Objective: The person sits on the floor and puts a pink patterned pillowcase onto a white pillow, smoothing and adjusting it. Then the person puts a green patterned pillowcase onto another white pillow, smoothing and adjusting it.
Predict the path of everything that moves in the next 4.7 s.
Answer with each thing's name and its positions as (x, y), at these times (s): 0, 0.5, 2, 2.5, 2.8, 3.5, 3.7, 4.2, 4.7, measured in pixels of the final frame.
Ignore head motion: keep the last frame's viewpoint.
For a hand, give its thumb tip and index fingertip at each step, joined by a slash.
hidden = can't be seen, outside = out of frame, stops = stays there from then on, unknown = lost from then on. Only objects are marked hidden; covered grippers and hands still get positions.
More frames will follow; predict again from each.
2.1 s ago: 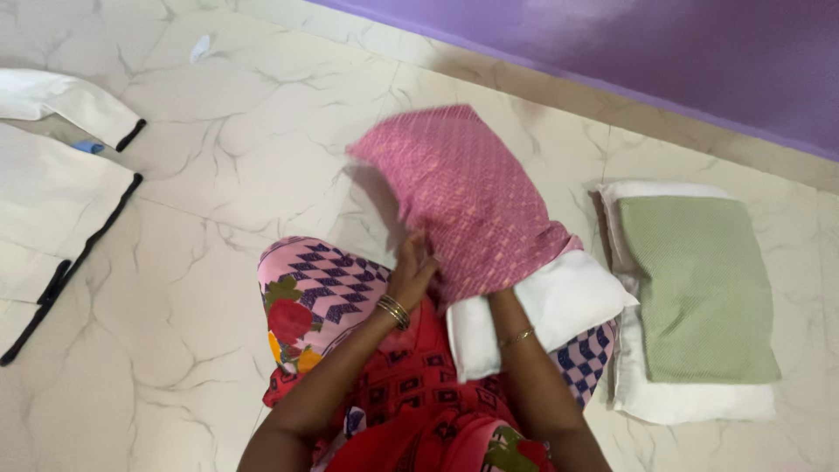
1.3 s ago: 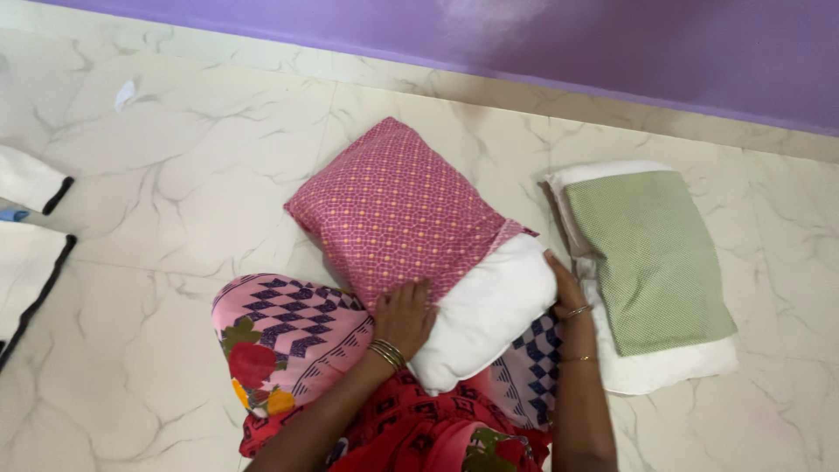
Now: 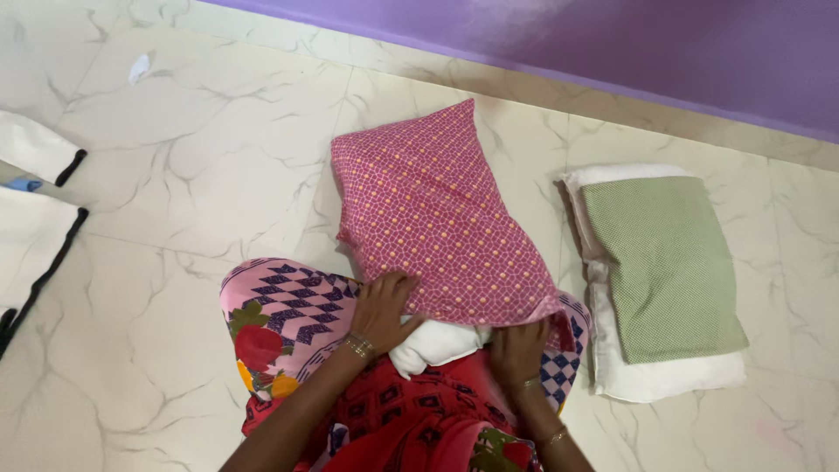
pink patterned pillowcase: (443, 223) (443, 218) (390, 193) (387, 200) (381, 184) (386, 178) (379, 171) (405, 181) (402, 183)
white pillow: (439, 341) (497, 314) (466, 287) (457, 295) (442, 288) (440, 277) (432, 281) (492, 264) (494, 257)
left hand: (426, 312)/(414, 273) (434, 292)/(441, 287) (408, 284)/(415, 284) (386, 247)/(376, 252) (411, 240)/(398, 240) (361, 211)/(359, 200) (371, 199)/(376, 200) (400, 223)/(404, 226) (442, 261)/(443, 262)
right hand: (493, 321)/(505, 302) (422, 306)/(430, 276) (394, 286)/(402, 282) (401, 289)/(407, 284) (396, 253)/(403, 250) (395, 243)/(402, 241) (388, 233)/(396, 231) (402, 236)/(410, 234) (395, 227)/(403, 226)

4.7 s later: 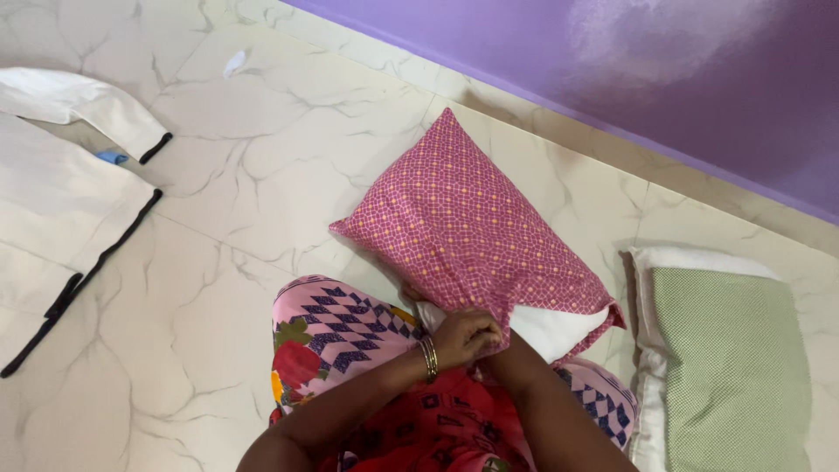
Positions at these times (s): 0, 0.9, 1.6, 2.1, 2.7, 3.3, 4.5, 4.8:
pink patterned pillowcase: (465, 233) (465, 243) (460, 217) (471, 217) (469, 205) (475, 197) (489, 204) (491, 205)
white pillow: (548, 328) (562, 334) (508, 317) (461, 324) (482, 312) (471, 307) (467, 308) (465, 298)
left hand: (498, 332)/(498, 332) (514, 367)/(512, 359) (487, 325)/(479, 276) (414, 304)/(415, 294) (419, 284)/(423, 269) (429, 321)/(417, 299) (429, 284)/(410, 280) (462, 282)/(466, 298)
right hand: (447, 273)/(456, 272) (602, 331)/(610, 319) (543, 317)/(545, 307) (519, 324)/(521, 317) (455, 331)/(449, 303) (446, 290)/(457, 268) (504, 334)/(518, 326) (495, 328)/(527, 288)

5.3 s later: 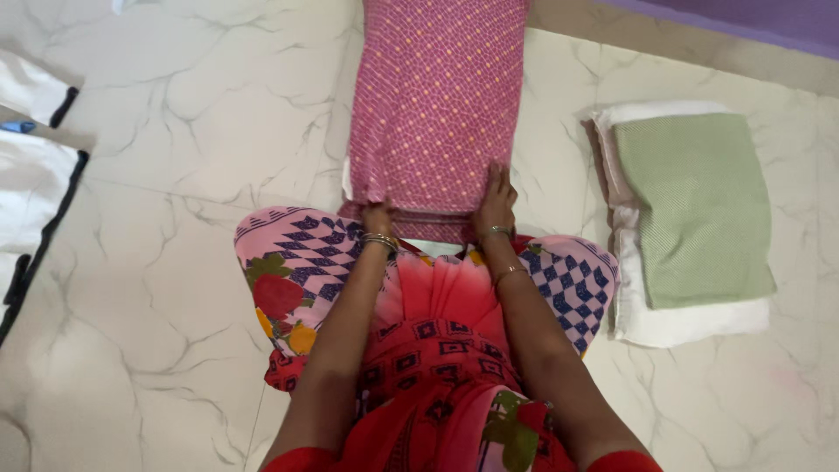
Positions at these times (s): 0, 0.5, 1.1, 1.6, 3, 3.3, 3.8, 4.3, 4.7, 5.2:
white pillow: (408, 201) (385, 197) (388, 208) (369, 203) hidden hidden hidden hidden hidden hidden
left hand: (388, 195)/(391, 205) (354, 192)/(329, 176) (348, 199)/(325, 178) (410, 237)/(408, 208) (385, 201)/(368, 193) (377, 188)/(374, 184) (405, 212)/(394, 202) (399, 202)/(387, 205) (366, 191)/(359, 181) (336, 161)/(322, 155)
right hand: (486, 209)/(494, 160) (422, 220)/(434, 175) (427, 204)/(433, 160) (434, 236)/(428, 210) (546, 209)/(547, 200) (537, 199)/(533, 190) (516, 216)/(508, 204) (519, 212)/(511, 191) (521, 207)/(520, 204) (480, 219)/(479, 223)

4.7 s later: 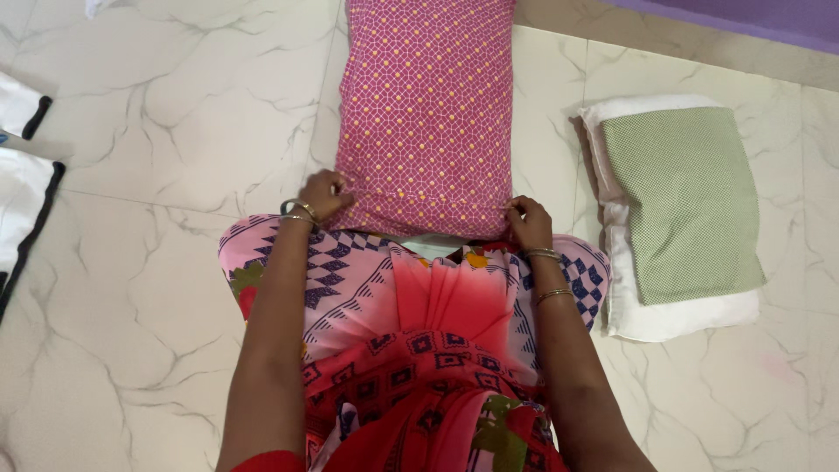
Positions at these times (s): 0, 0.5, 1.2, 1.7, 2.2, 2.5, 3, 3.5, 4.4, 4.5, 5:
pink patterned pillowcase: (427, 115) (416, 118) (411, 117) (416, 112) (415, 122) (409, 132) (411, 134) (413, 145) stops
left hand: (353, 198)/(346, 188) (322, 170)/(307, 164) (425, 210)/(416, 170) (335, 158)/(336, 127) (435, 126)/(417, 90) (432, 137)/(413, 102) (432, 145)/(415, 111) (437, 137)/(422, 107) (407, 129)/(389, 97) (420, 163)/(406, 128) (416, 164)/(407, 133)
right hand: (511, 209)/(510, 207) (470, 223)/(469, 227) (447, 233)/(445, 236) (464, 203)/(462, 195) (447, 98)/(468, 60) (458, 112)/(480, 85) (455, 123)/(479, 97) (464, 136)/(479, 111) (462, 152)/(476, 126) (458, 149)/(473, 123) (402, 165)/(419, 135)

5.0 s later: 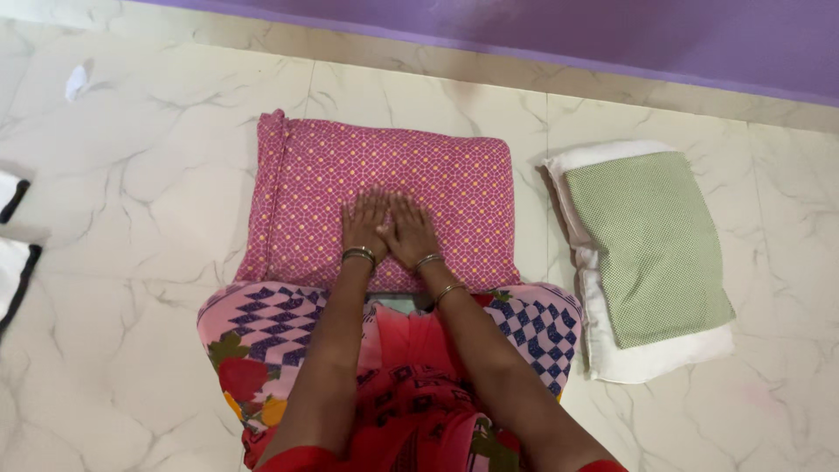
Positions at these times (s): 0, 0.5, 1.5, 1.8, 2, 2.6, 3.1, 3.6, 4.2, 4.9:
pink patterned pillowcase: (383, 206) (376, 202) (380, 193) (381, 185) (380, 185) (385, 187) (380, 188) (381, 193) (380, 189) (360, 188)
left hand: (392, 220)/(381, 191) (333, 220)/(298, 197) (385, 264)/(363, 212) (386, 254)/(366, 202) (378, 258)/(365, 205) (344, 264)/(324, 231) (349, 266)/(324, 229) (346, 270)/(326, 232) (349, 270)/(328, 230) (347, 253)/(312, 234)
right hand: (378, 225)/(393, 194) (457, 229)/(487, 203) (493, 268)/(515, 230) (520, 251)/(533, 227) (530, 249)/(535, 228) (542, 249)/(546, 229) (533, 238)/(538, 218) (358, 250)/(366, 212) (477, 232)/(514, 222) (460, 272)/(478, 239)

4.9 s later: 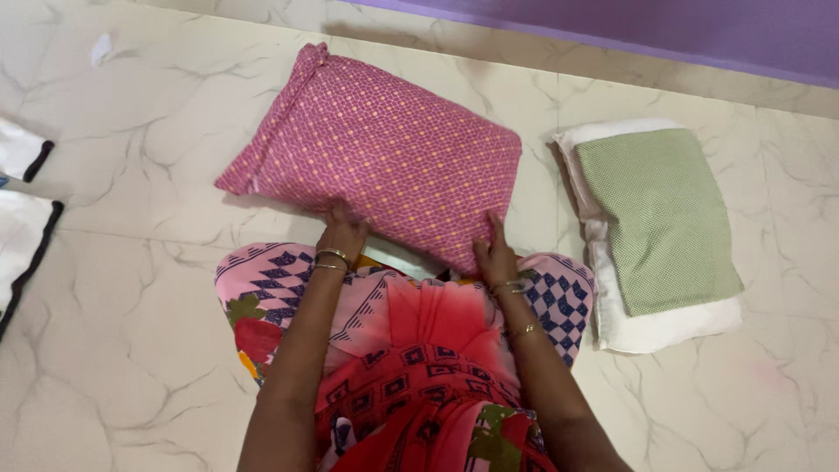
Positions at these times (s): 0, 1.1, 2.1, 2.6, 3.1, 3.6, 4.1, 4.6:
pink patterned pillowcase: (383, 157) (645, 188) (697, 220) (679, 234) (690, 225) stops
white pillow: (649, 233) (649, 233) (649, 233) (649, 233) (649, 233) (798, 236) outside (585, 150)
green patterned pillowcase: (659, 219) (659, 219) (659, 219) (659, 219) (659, 219) (807, 224) outside (592, 111)
left hand: (367, 221)/(334, 203) (571, 214)/(555, 170) (597, 260)/(584, 242) (479, 272)/(475, 246) (474, 270)/(475, 239) (468, 270)/(476, 238) (466, 269)/(472, 238) (470, 257)/(460, 236)
right hand: (476, 241)/(494, 211) (669, 303)/(681, 286) (640, 256)/(662, 244) (623, 242)/(661, 235) (722, 244)/(739, 236) (699, 271)/(752, 258) outside (606, 155)/(632, 133)

